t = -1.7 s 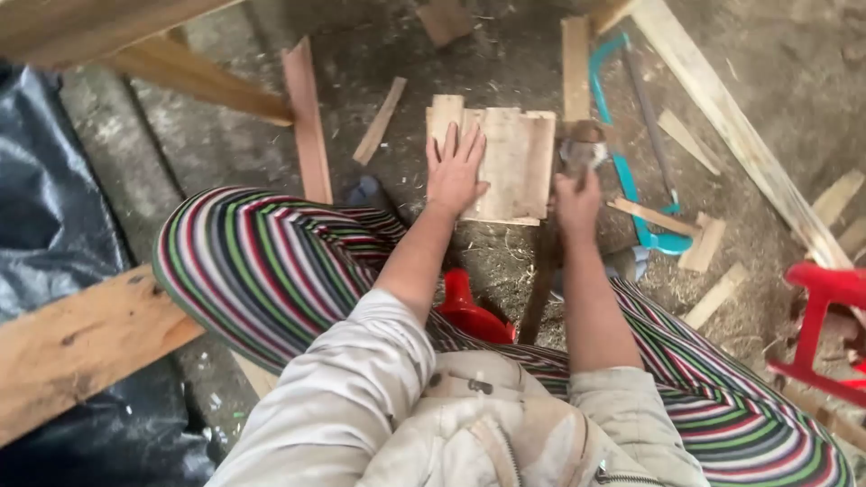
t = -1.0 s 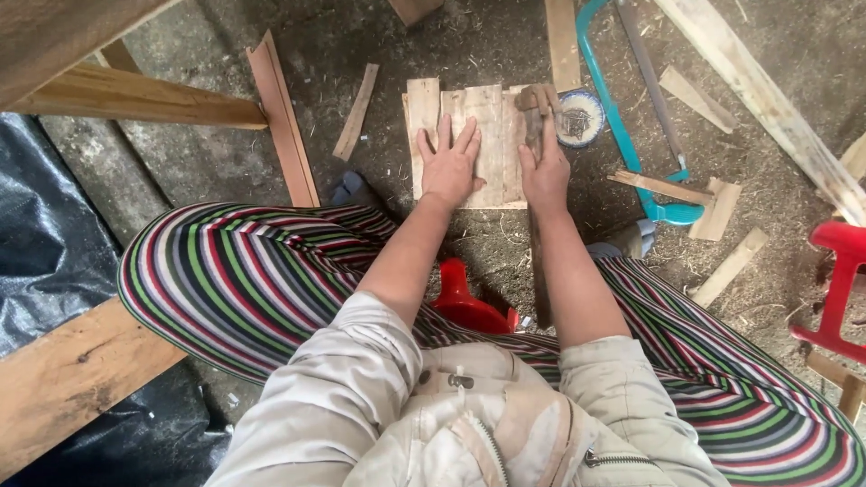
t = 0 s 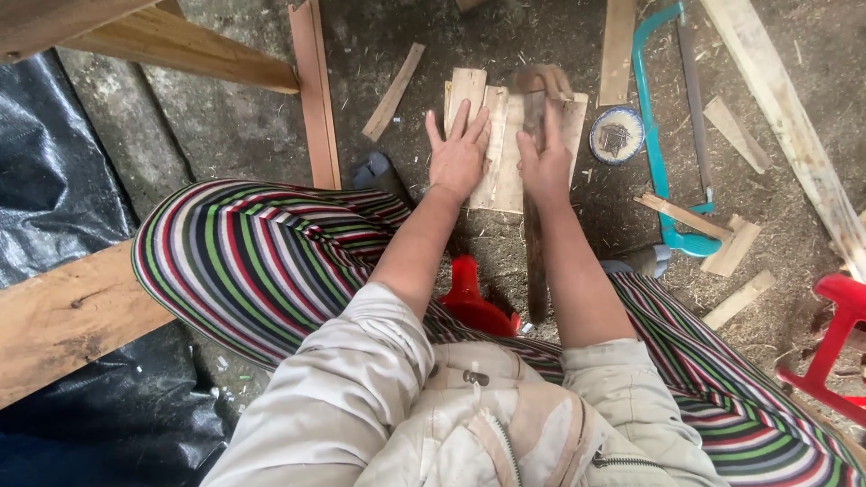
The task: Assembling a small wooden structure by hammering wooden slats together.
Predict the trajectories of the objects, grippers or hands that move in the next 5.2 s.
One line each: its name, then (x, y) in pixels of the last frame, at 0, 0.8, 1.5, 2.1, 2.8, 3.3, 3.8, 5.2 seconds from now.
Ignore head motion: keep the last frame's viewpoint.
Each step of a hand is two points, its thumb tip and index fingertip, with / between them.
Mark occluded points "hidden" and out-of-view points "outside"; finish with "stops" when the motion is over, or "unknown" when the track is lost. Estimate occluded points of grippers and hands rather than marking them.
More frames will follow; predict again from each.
claw hammer: (536, 176) (525, 186) (536, 192) (528, 189) (533, 187) (543, 198) (523, 197) (526, 193)
right hand: (527, 130)/(550, 94) (519, 136)/(543, 104) (540, 137)/(559, 111) (527, 129)/(550, 102) (526, 131)/(548, 99) (552, 140)/(566, 119) (533, 132)/(547, 113) (511, 137)/(537, 101)

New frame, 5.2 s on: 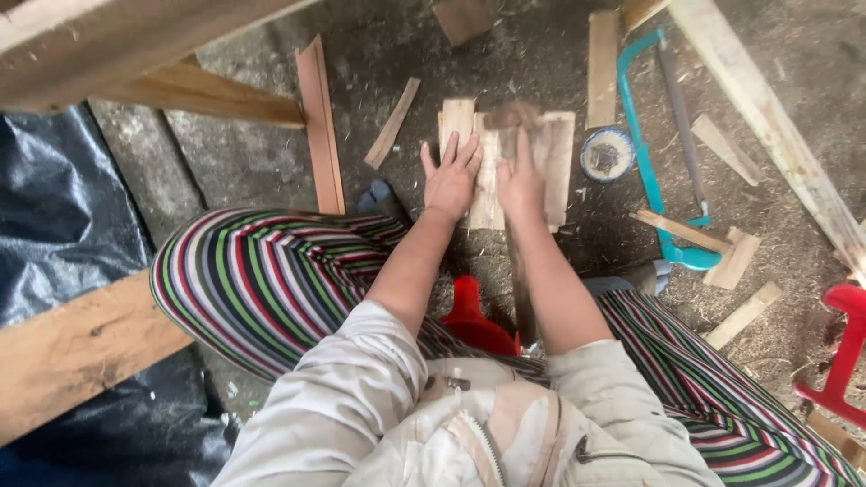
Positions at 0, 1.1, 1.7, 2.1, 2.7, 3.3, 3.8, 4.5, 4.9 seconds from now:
claw hammer: (517, 210) (520, 207) (524, 211) (519, 214) (540, 223) (557, 218) (560, 226) (533, 211) (520, 209)
pale wooden slat: (456, 154) (455, 152) (454, 155) (454, 158) (454, 156) (459, 168) (455, 172) (468, 181) (468, 181)
left hand: (479, 189)/(478, 150) (480, 186)/(479, 146) (478, 188)/(477, 149) (477, 192)/(477, 152) (461, 174)/(450, 179) (456, 190)/(439, 181) (452, 161)/(434, 162) (462, 170)/(451, 177) (459, 170)/(450, 173)
right hand: (499, 158)/(522, 124) (515, 148)/(537, 122) (507, 162)/(530, 129) (510, 152)/(525, 129) (534, 171)/(555, 153) (557, 166)/(576, 146) (567, 172)/(569, 178) (536, 148)/(564, 125) (514, 152)/(540, 121)

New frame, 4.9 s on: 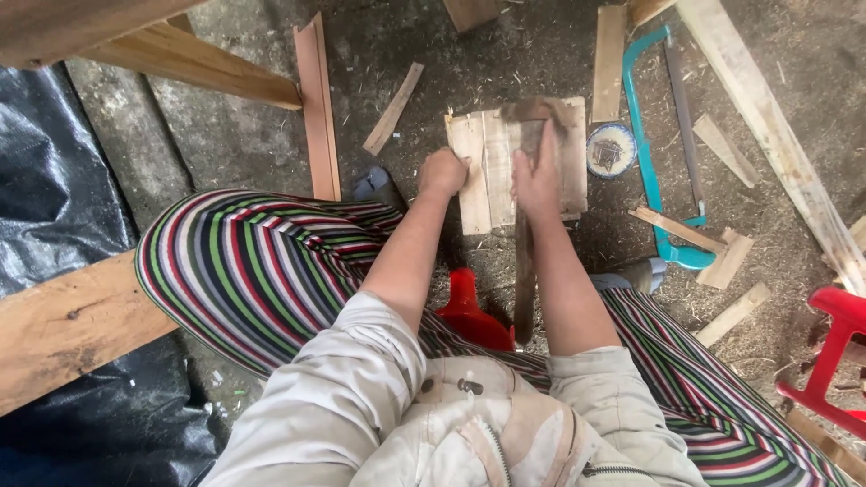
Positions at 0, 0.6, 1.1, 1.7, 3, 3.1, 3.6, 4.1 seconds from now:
claw hammer: (525, 206) (531, 189) (532, 187) (566, 218) (570, 275) (570, 278) (580, 262) (580, 262)
left hand: (462, 162)/(452, 164) (462, 157)/(451, 158) (462, 155)/(453, 154) (463, 159)/(452, 159) (476, 133)/(469, 93) (470, 129)/(452, 98) (463, 160)/(445, 157) (466, 159)/(448, 159)
right hand: (522, 147)/(550, 116) (506, 150)/(525, 134) (513, 149)/(528, 145) (568, 170)/(604, 147) (574, 253)/(600, 254) (575, 254)/(613, 253) (614, 187)/(620, 184) (607, 177)/(621, 175)

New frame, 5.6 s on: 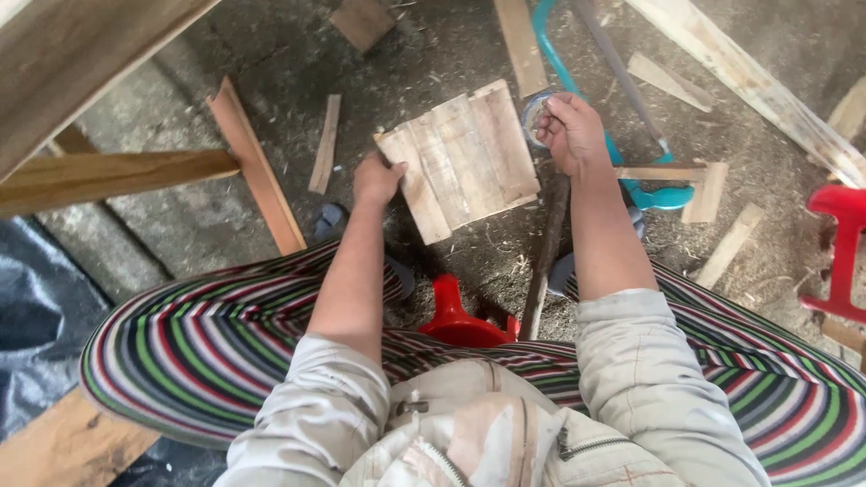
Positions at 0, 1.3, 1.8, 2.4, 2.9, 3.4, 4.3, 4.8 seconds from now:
claw hammer: (551, 237) (551, 237) (551, 237) (551, 237) (551, 237) (551, 237) (543, 234) (503, 207)
pale wooden slat: (415, 187) (407, 159) (406, 158) (399, 155) (392, 155) (394, 158) (405, 177) (403, 181)
small slatted wooden structure: (459, 160) (451, 140) (450, 139) (444, 133) (438, 131) (441, 137) (450, 153) (448, 161)
small metal nail: (544, 111) (407, 126) (411, 117) (394, 101) (387, 104) (384, 113) hidden hidden
left hand: (401, 166)/(385, 164) (395, 139)/(388, 151) (393, 139)/(387, 149) (390, 136)/(383, 147) (383, 125)/(375, 112) (384, 118)/(383, 118) (384, 130)/(384, 132) (386, 134)/(385, 139)
right hand: (547, 101)/(552, 101) (415, 130)/(412, 126) (415, 119)/(413, 118) (399, 105)/(397, 101) (397, 108)/(393, 103) (394, 115)/(394, 109) (540, 207)/(570, 192) (481, 168)/(499, 157)

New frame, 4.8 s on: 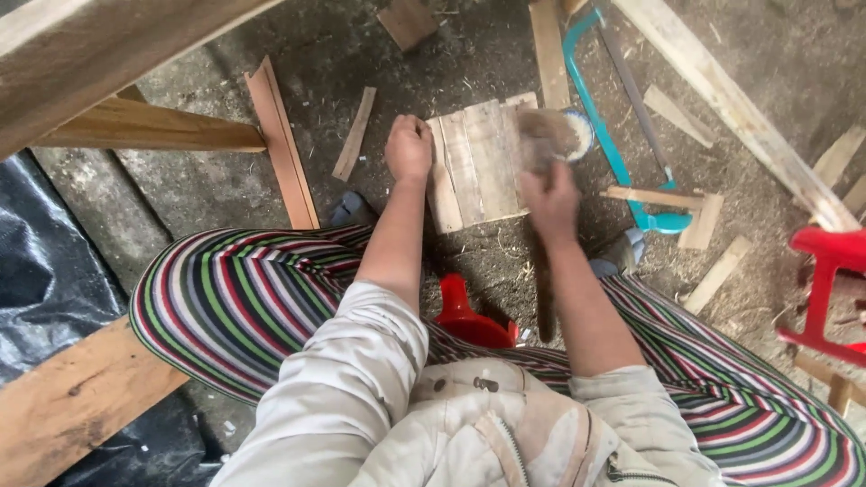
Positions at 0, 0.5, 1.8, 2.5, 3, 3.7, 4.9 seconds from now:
claw hammer: (543, 210) (482, 192) (486, 187) (486, 181) (488, 190) (490, 190) (483, 186)
left hand: (426, 130)/(424, 135) (425, 128)/(427, 134) (433, 151)/(420, 159) (434, 151)/(425, 163) (433, 145)/(410, 141) (434, 125)/(431, 124) (424, 126)/(427, 128)
right hand: (519, 173)/(536, 165) (450, 166)/(464, 149) (455, 154)/(471, 141) (462, 140)/(475, 128) (460, 164)/(474, 149) (461, 163)/(476, 152) (460, 155)/(475, 120)

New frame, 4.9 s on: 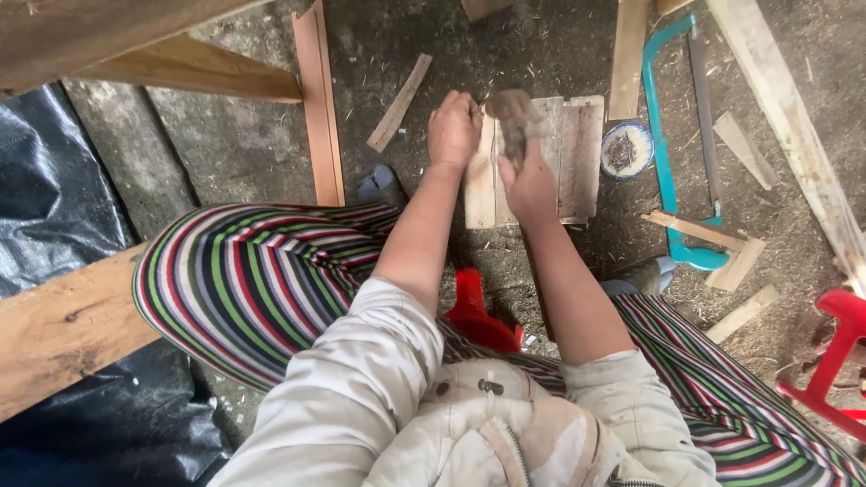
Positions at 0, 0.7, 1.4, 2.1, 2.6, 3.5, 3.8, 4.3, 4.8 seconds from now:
left hand: (470, 116)/(473, 119) (473, 114)/(474, 115) (470, 113)/(471, 116) (472, 159)/(457, 165) stops
right hand: (504, 157)/(528, 123) (508, 169)/(518, 159) (503, 152)/(515, 133) (503, 149)/(514, 151) (505, 141)/(514, 139) (501, 144)/(515, 138) (511, 136)/(526, 126) stops

